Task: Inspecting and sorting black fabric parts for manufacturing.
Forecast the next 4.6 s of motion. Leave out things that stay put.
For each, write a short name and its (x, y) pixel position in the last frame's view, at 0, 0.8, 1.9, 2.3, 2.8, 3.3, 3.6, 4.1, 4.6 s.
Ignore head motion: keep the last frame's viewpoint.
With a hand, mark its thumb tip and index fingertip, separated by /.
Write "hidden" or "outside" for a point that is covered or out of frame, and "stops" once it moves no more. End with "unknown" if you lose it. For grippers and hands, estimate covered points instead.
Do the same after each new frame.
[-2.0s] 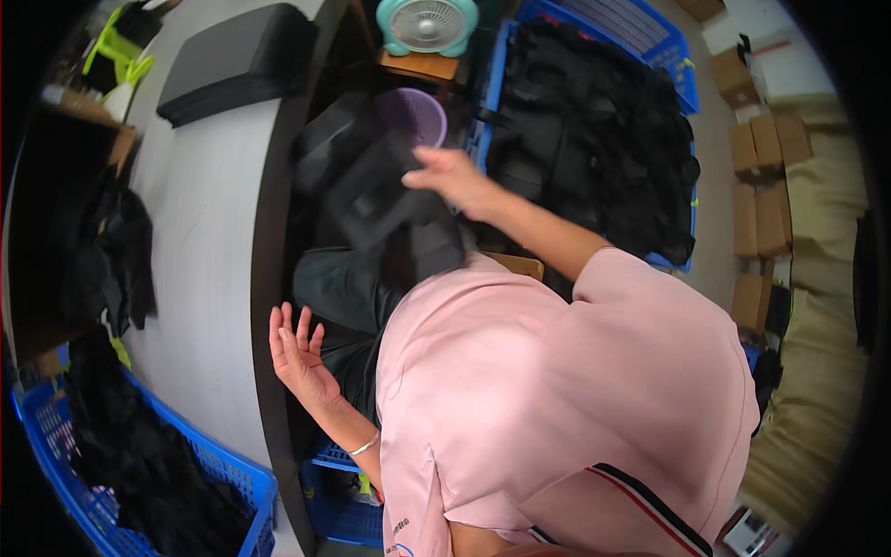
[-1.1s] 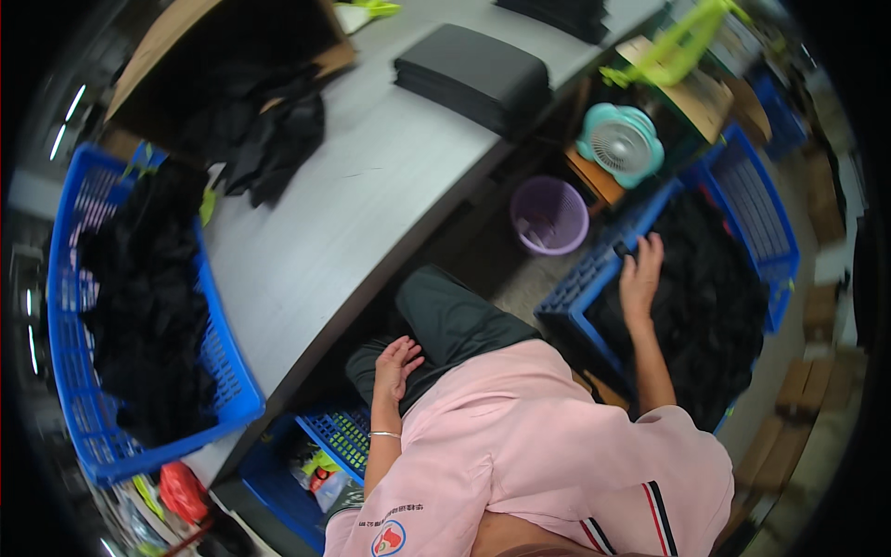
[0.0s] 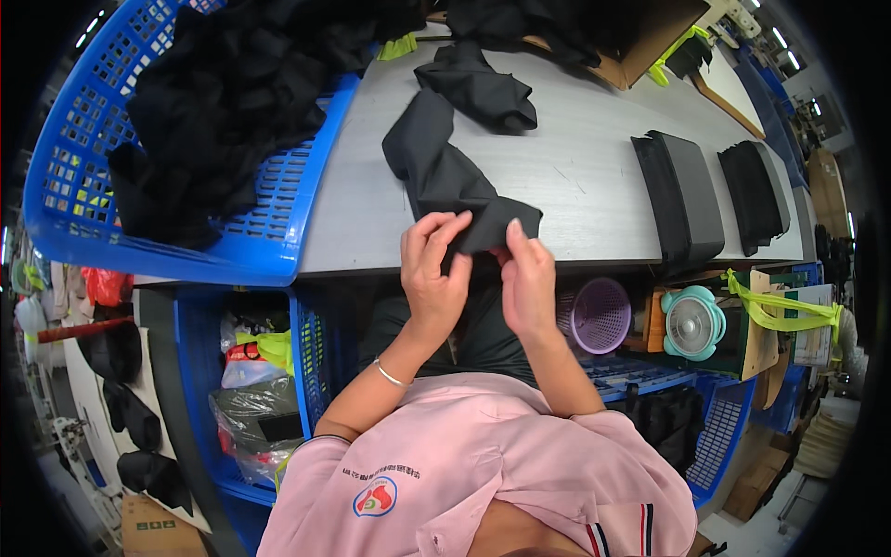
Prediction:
black fabric pouch with strap loop: (448, 181) (540, 273) (461, 257) (462, 333) (501, 350) (482, 258) (447, 246) (405, 292) (402, 317)
left hand: (468, 249)/(465, 217) (542, 375)/(549, 367) (449, 195)/(451, 190) (435, 230)/(443, 233) (484, 356)/(505, 333) (446, 270)/(463, 253) (428, 250)/(439, 231) (412, 280)/(419, 258) (442, 294)/(454, 268)
right hand: (513, 226)/(496, 237) (524, 192)/(522, 190) (513, 293)/(543, 247) (503, 285)/(492, 277) (419, 281)/(438, 307) (467, 289)/(460, 275) (457, 294)/(461, 285) (393, 399)/(399, 398) (466, 300)/(473, 286)

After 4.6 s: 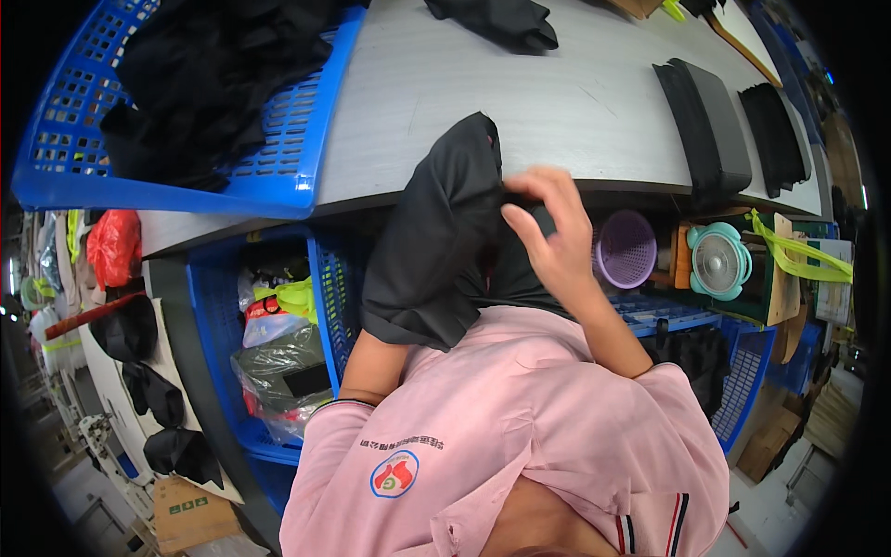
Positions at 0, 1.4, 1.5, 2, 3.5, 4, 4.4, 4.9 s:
black fabric pouch with strap loop: (434, 234) (445, 237) (489, 240) (444, 234) (478, 117) (507, 96) (502, 112) (520, 125)
left hand: (475, 209)/(485, 182) (467, 204)/(468, 178) (481, 204)/(483, 180) (461, 235)/(465, 212) (459, 184)/(448, 172) (476, 152)/(454, 131) (468, 146)/(481, 98) (530, 117)/(521, 113)
right hand: (504, 211)/(511, 195) (546, 183)/(548, 205) (555, 132)/(543, 150) (523, 199)/(514, 175) (476, 189)/(480, 176) (538, 141)/(553, 124) (558, 154)/(560, 137) (615, 117)/(617, 101)

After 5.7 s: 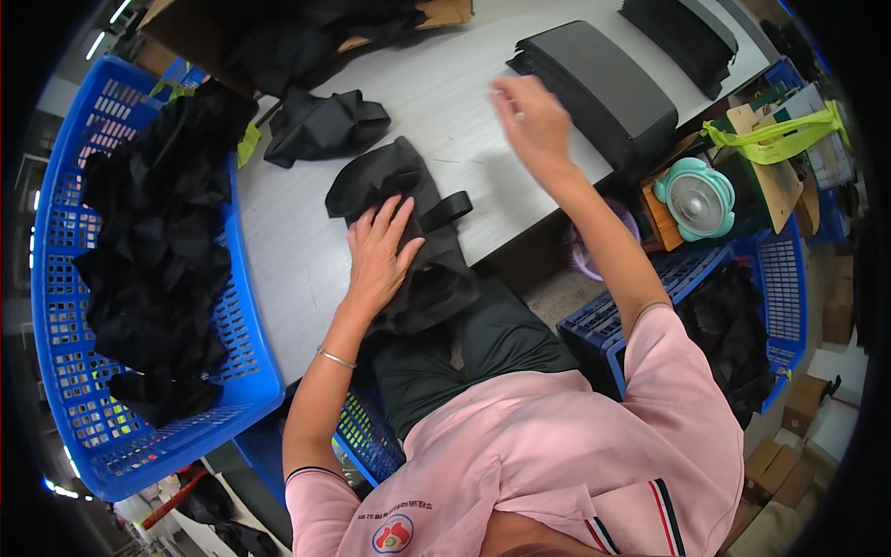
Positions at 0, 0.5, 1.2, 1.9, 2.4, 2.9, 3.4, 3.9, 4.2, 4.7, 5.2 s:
black fabric pouch with strap loop: (411, 234) (382, 217) (382, 217) (382, 217) (365, 212) (425, 260) (465, 229) (455, 254) (452, 253) (432, 263) (422, 266)
dark gray foam insert: (610, 77) (609, 68) (397, 348) (387, 345) (448, 311) hidden hidden hidden hidden hidden hidden
left hand: (419, 243)/(410, 202) (373, 198)/(373, 178) (391, 409)/(430, 295) (394, 358)/(403, 318) (375, 281)/(365, 248) (488, 371)/(522, 352) (462, 360)/(412, 324) (436, 331)/(416, 321) (440, 347)/(453, 340) (443, 346)/(453, 324) (455, 345)/(452, 318)
right hand: (488, 98)/(497, 88) (613, 96)/(616, 91) (471, 388)/(464, 380) (462, 378)/(454, 340) (503, 350)/(499, 320) (487, 328)/(473, 313) (499, 256)/(485, 233) (510, 266)/(492, 252) (508, 260)/(489, 245) (491, 279)/(475, 269) (484, 268)/(467, 269)

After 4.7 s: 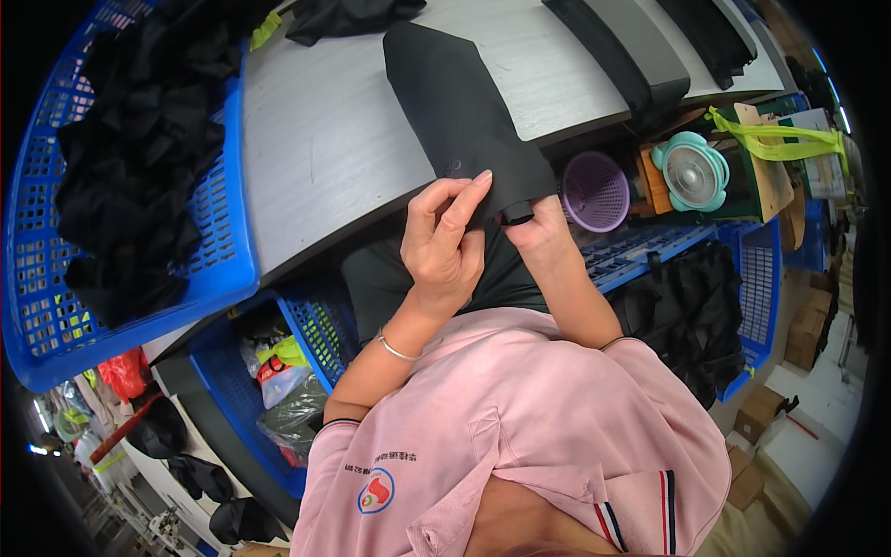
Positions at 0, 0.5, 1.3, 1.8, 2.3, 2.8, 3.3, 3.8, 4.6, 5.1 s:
black fabric pouch with strap loop: (466, 125) (451, 133) (481, 105) (442, 97) (422, 94) (421, 117) (410, 158) (419, 157) (672, 262) (719, 417)
left hand: (459, 221)/(486, 181) (468, 226)/(482, 179) (436, 205)/(430, 173) (414, 202)/(428, 199) (438, 194)/(447, 196) (395, 222)/(363, 209) (420, 173)/(429, 150) (419, 102)/(409, 63) (361, 98)/(333, 78) (358, 99)/(341, 88)
right hand: (519, 158)/(502, 148) (507, 154)/(489, 153) (494, 145)/(484, 131) (440, 189)/(435, 173) (418, 189)/(406, 169) (413, 223)/(407, 196) (424, 251)/(419, 235) (440, 258)/(434, 233) (655, 309)/(659, 297) (698, 427)/(697, 424)

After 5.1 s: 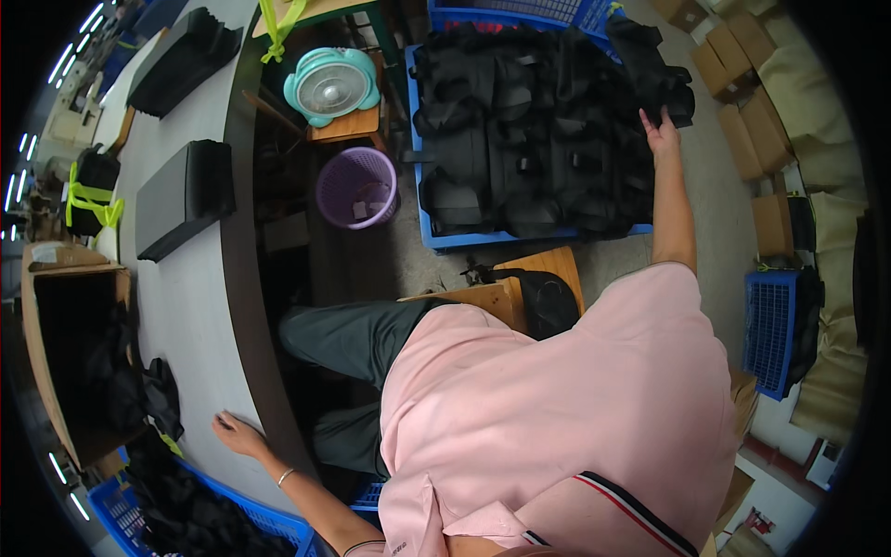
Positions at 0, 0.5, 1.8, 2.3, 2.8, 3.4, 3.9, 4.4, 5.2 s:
black fabric pouch with strap loop: (161, 397) (161, 397) (213, 422) (205, 414) (243, 406) (264, 380) (261, 372) (237, 389) (256, 424)
left hand: (222, 412)/(216, 415) (235, 405)/(224, 409) (236, 430)/(213, 432) (228, 416)/(213, 416) (296, 400)/(281, 398) (226, 418)/(225, 416) (231, 433)/(200, 435) (235, 423)/(233, 415) (219, 427)/(227, 431)
right hand: (660, 105)/(656, 103) (533, 138)/(530, 120) (219, 403)/(233, 397) (256, 410)/(256, 409) (284, 403)/(286, 390) (276, 398)/(277, 386) (242, 418)/(244, 407) (222, 419)/(223, 413) (235, 418)/(212, 405)

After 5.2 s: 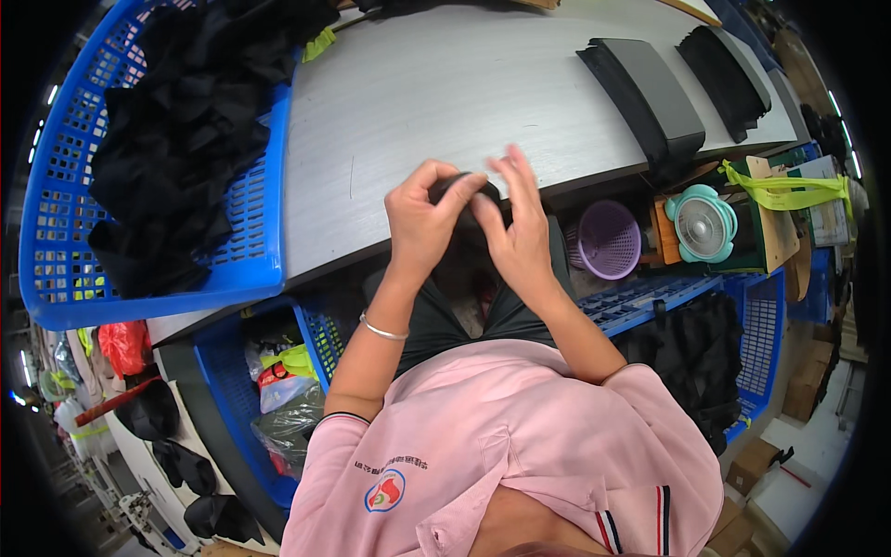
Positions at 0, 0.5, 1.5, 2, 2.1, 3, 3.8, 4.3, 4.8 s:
black fabric pouch with strap loop: (469, 223) (495, 287) (418, 284) (442, 258) (448, 250) (425, 214) (458, 141) (495, 133) (492, 121)
left hand: (472, 175)/(463, 185) (481, 254)/(498, 249) (457, 293)/(461, 276) (441, 297)/(435, 270) (439, 281)/(466, 264) (376, 235)/(408, 223) (399, 157)/(399, 143) (440, 158)/(453, 139) (434, 155)/(422, 148)
right hand: (484, 199)/(498, 163) (467, 212)/(463, 203) (455, 237)/(462, 227) (507, 167)/(489, 184) (515, 138)/(489, 147) (504, 247)/(518, 244) (505, 174)/(495, 164) (529, 165)/(509, 141) (505, 157)/(509, 150)

